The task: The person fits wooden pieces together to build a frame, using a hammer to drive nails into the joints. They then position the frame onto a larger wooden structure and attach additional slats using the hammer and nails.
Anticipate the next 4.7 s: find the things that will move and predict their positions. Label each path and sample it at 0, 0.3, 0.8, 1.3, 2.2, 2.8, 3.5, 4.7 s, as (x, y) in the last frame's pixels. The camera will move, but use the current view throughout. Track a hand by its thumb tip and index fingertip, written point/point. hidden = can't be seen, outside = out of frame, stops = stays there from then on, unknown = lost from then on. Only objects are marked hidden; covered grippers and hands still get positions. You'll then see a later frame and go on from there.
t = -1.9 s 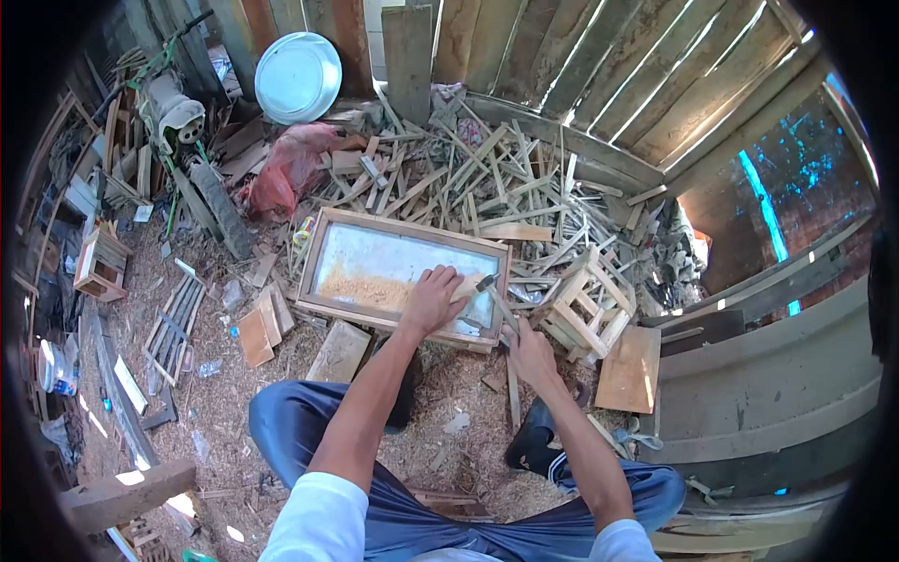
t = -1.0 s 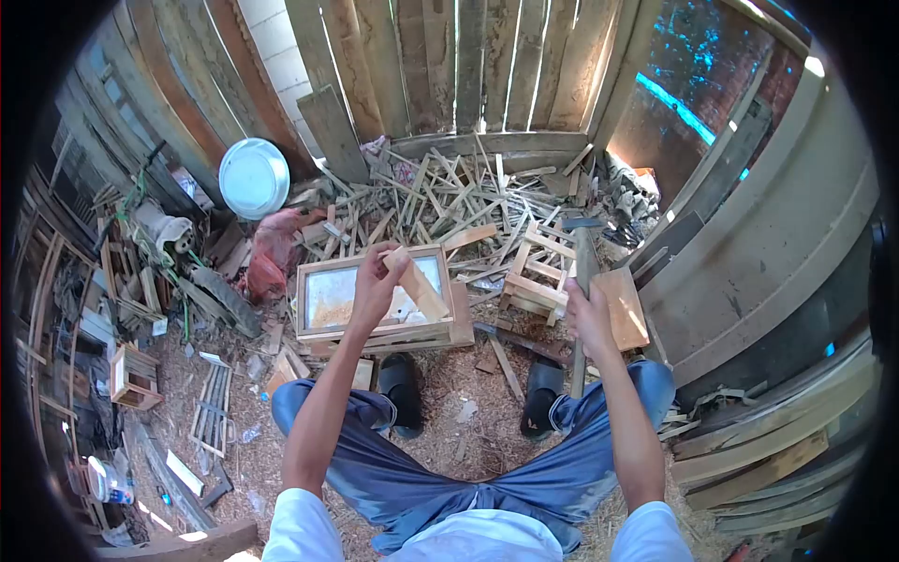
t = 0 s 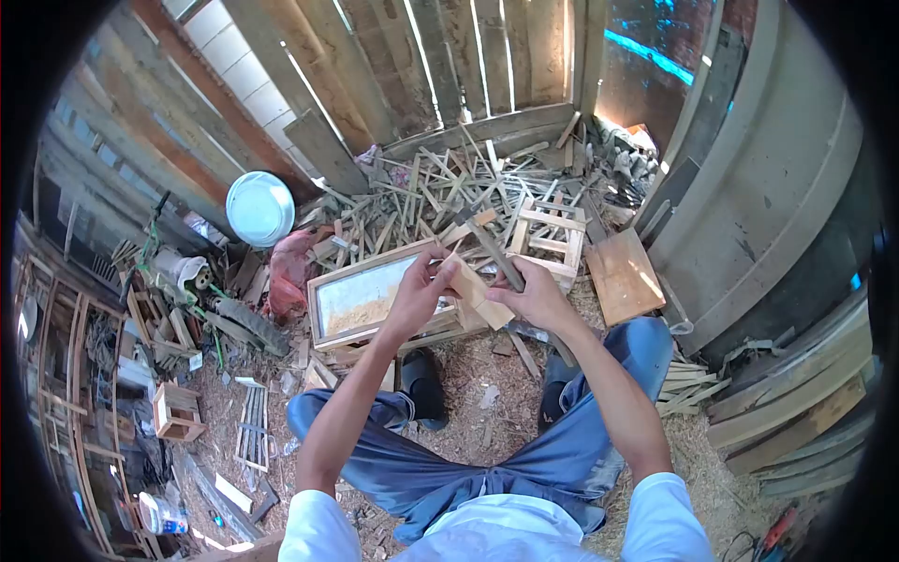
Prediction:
hammer: (508, 274) (565, 304) (560, 299) (551, 304) (585, 305) (577, 300) (597, 258) hidden
short pale wooden slat: (478, 292) (528, 312) (527, 315) (519, 320) (561, 314) (552, 310) (567, 266) (593, 325)
left hand: (454, 261)/(457, 258) (509, 289)/(516, 279) (508, 290)/(511, 286) (495, 286)/(500, 289) (554, 286)/(550, 285) (539, 278)/(531, 277) (533, 253)/(536, 256) (579, 262)/(563, 255)
right hand: (487, 293)/(500, 280) (537, 316)/(554, 305) (537, 310)/(553, 303) (529, 313)/(542, 306) (570, 301)/(568, 307) (560, 300)/(560, 301) (575, 257)/(583, 251) (598, 333)/(604, 323)

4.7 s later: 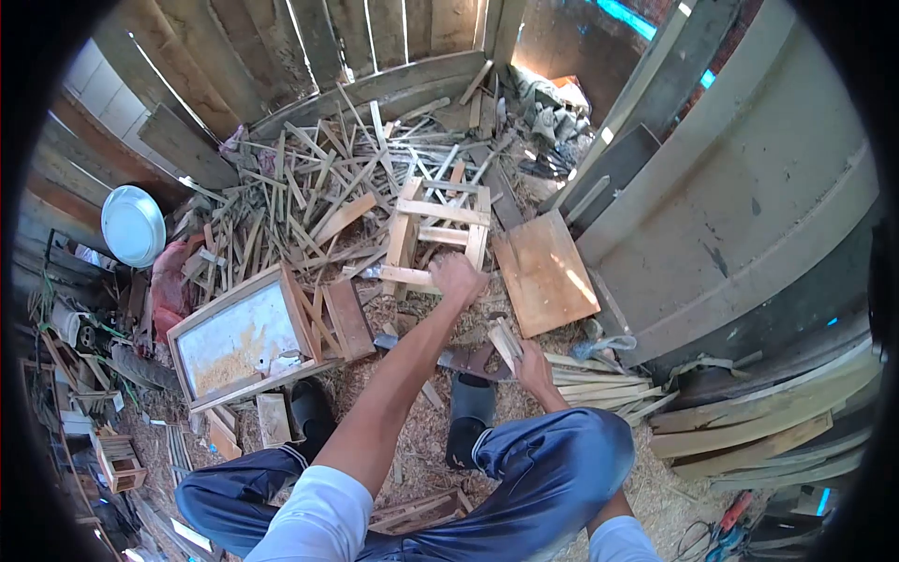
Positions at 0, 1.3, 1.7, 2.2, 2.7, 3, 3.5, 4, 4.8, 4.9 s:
hammer: hidden (220, 358) (183, 356) (194, 366) (270, 309) (238, 316) (256, 313) (180, 299) (206, 288) (179, 295)
house-shaped wooden frame: (438, 236) (290, 397) (255, 424) (259, 384) (230, 380) (168, 345) (181, 319) (171, 328) (154, 333) (151, 334)
left hand: (482, 269)/(461, 259) (196, 430)/(180, 372) (186, 428)/(160, 385) (192, 397)/(194, 378) (148, 381)/(164, 377) (98, 377)/(114, 377) (122, 351)/(135, 351) (112, 308)/(115, 304) (108, 337)/(104, 327) (107, 335)/(102, 325)
right hand: (513, 354)/(520, 340) (192, 373)/(200, 341) (150, 360)/(162, 338) (174, 373)/(168, 360) (229, 301)/(242, 287) (197, 305)/(223, 313) (225, 322)/(245, 312) (165, 331)/(181, 315) (196, 294)/(196, 277) (182, 314)/(186, 298)

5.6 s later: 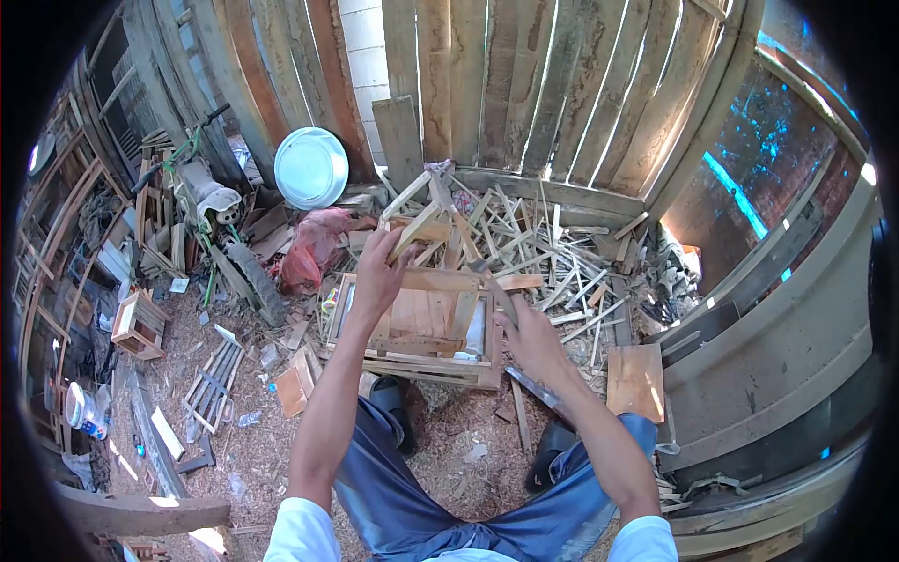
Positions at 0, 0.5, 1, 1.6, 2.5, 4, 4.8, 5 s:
hammer: (503, 302) (523, 297) (558, 292) (532, 281) (560, 286) (550, 274) (515, 337) (515, 334)
house-shaped wooden frame: (428, 274) (428, 276) (474, 288) (447, 264) (438, 269) (448, 312) (430, 306) (424, 316)
left hand: (414, 244)/(404, 226) (396, 250)/(389, 240) (437, 237)/(433, 237) (494, 290)/(465, 270) (403, 264)/(393, 276) (497, 263)/(453, 251) (457, 301)/(440, 291) (458, 323)/(438, 308)
right hand: (498, 313)/(513, 310) (502, 301)/(497, 282) (538, 294)/(538, 269) (517, 287)/(514, 264) (548, 286)/(545, 281) (541, 275)/(549, 273) (504, 325)/(511, 340) (505, 320)/(513, 329)

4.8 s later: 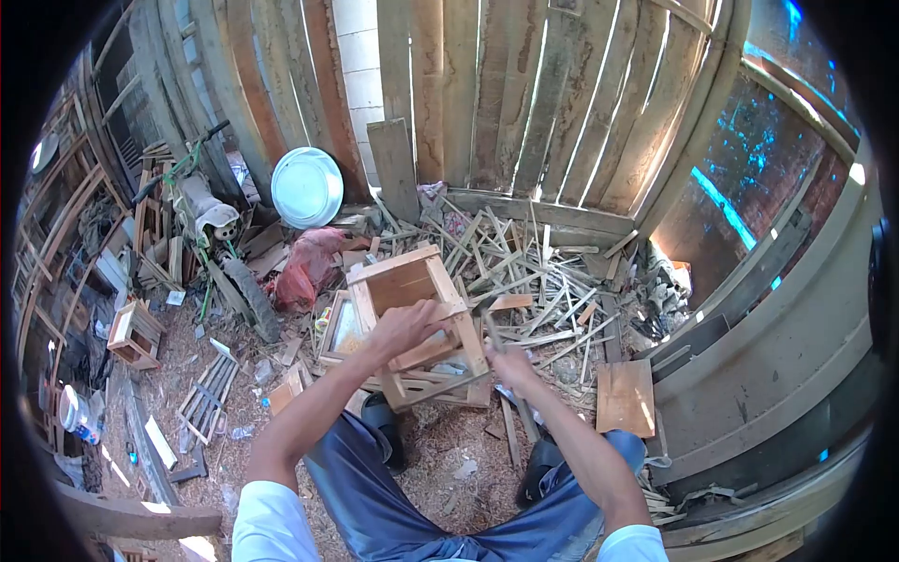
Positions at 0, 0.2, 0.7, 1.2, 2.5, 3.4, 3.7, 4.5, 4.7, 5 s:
hammer: (501, 354) (500, 350) (504, 340) (519, 349) (492, 384) (507, 342) (481, 361) (481, 362) (501, 333) (546, 309)
left hand: (443, 319)/(427, 309) (445, 339)/(425, 326) (454, 345)/(437, 329) (455, 347)/(437, 331) (454, 348)/(430, 336) (450, 348)/(432, 334) (450, 344)/(434, 329) (448, 346)/(426, 335) (442, 339)/(421, 327) (432, 329)/(414, 314)
right hand: (490, 342)/(497, 357) (490, 337)/(498, 346) (499, 350)/(507, 357) (510, 355)/(512, 357) (499, 362)/(504, 367) (494, 352)/(503, 359) (482, 368)/(492, 372) (482, 361)/(491, 369) (497, 341)/(509, 349) (537, 309)/(545, 311)

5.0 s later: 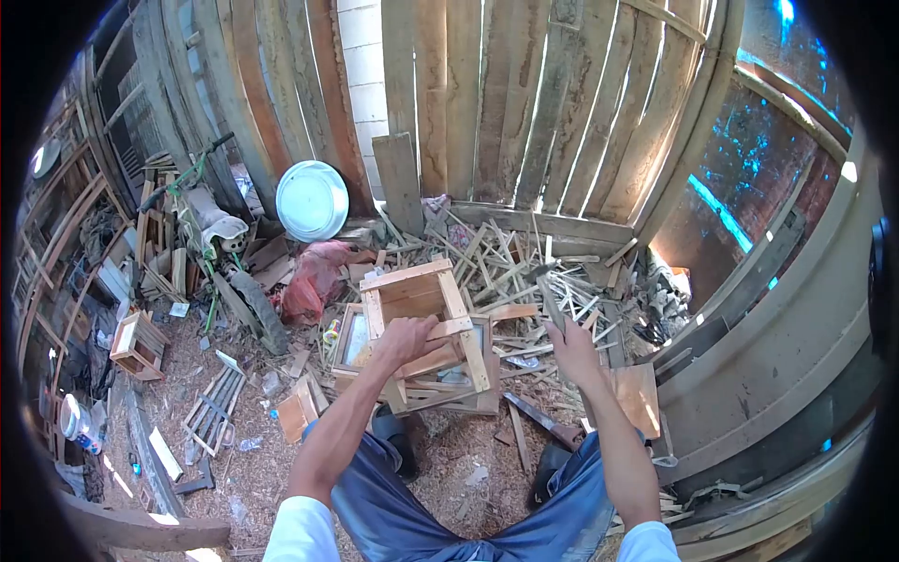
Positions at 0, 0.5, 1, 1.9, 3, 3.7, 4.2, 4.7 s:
hammer: (556, 316) (541, 327) (537, 344) (548, 326) (495, 366) (621, 389) (603, 436) (617, 409)
short pale wooden slat: (591, 433) (591, 433) (591, 433) (591, 433) (591, 433) (591, 433) (591, 431) (592, 405)
house-shaped wooden frame: (424, 332) (438, 288) (430, 317) (442, 311) (419, 316) stops
left hand: (447, 338)/(429, 324) (409, 259)/(424, 271) (434, 283)/(439, 292) (437, 290)/(426, 298) (442, 322)/(436, 297) (564, 408)/(566, 404) (578, 432)/(579, 431) (568, 409)/(571, 400)
right hand: (548, 316)/(555, 318) (530, 326)/(538, 338) (513, 341)/(526, 345) (521, 337)/(537, 326) (500, 374)/(504, 364) (620, 399)/(628, 402) (595, 445)/(608, 444) (600, 412)/(606, 412)

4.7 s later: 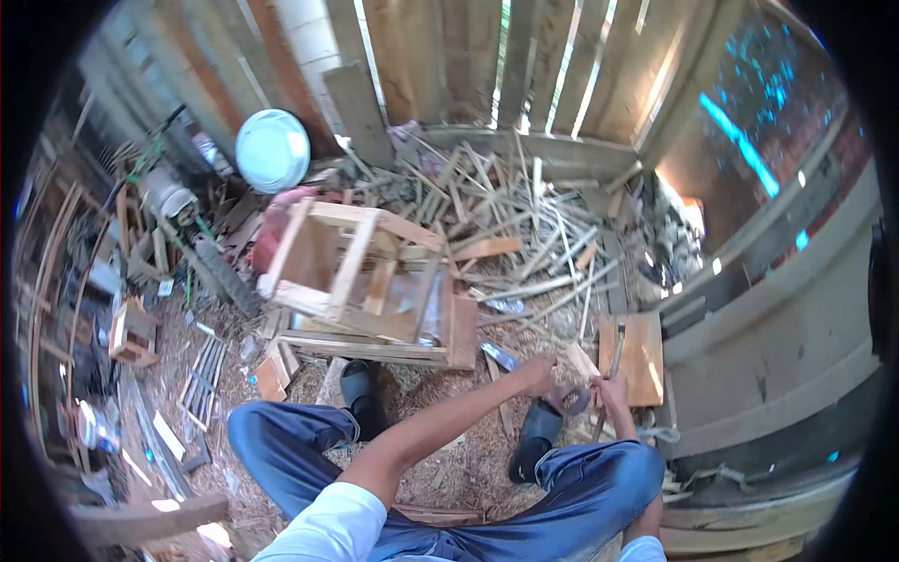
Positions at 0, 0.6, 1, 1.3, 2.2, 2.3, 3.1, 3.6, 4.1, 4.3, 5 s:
hammer: (612, 372) (498, 334) (481, 321) (479, 323) (441, 308) (439, 307) (499, 281) (519, 306) (514, 289) (519, 289) (525, 297)
short pale wooden slat: (583, 364) (451, 279) (433, 268) (440, 268) (400, 306) (397, 305) (453, 231) (467, 254) (456, 244) (459, 237) (481, 244)
house-shaped wooden frame: (354, 270) (348, 265) (366, 263) (361, 266) (352, 268) (350, 267) (358, 241) (373, 254) (349, 252) (354, 243) (357, 230)
left hand: (549, 373)/(554, 360) (277, 244)/(260, 236) (288, 257)/(280, 261) (286, 247)/(269, 239) (338, 271)/(341, 251) (336, 272)/(340, 252) (312, 225)/(313, 237) (328, 231)/(322, 249) (295, 236)/(292, 250) (285, 236)/(281, 251) (281, 234)/(282, 250)
right hand: (592, 374)/(598, 375) (461, 314)/(477, 309) (442, 303)/(466, 304) (447, 297)/(468, 299) (423, 320)/(430, 310) (421, 318)/(428, 309) (472, 262)/(483, 262) (486, 286)/(506, 288) (476, 276)/(492, 273) (479, 276)/(499, 275) (482, 289)/(505, 285)

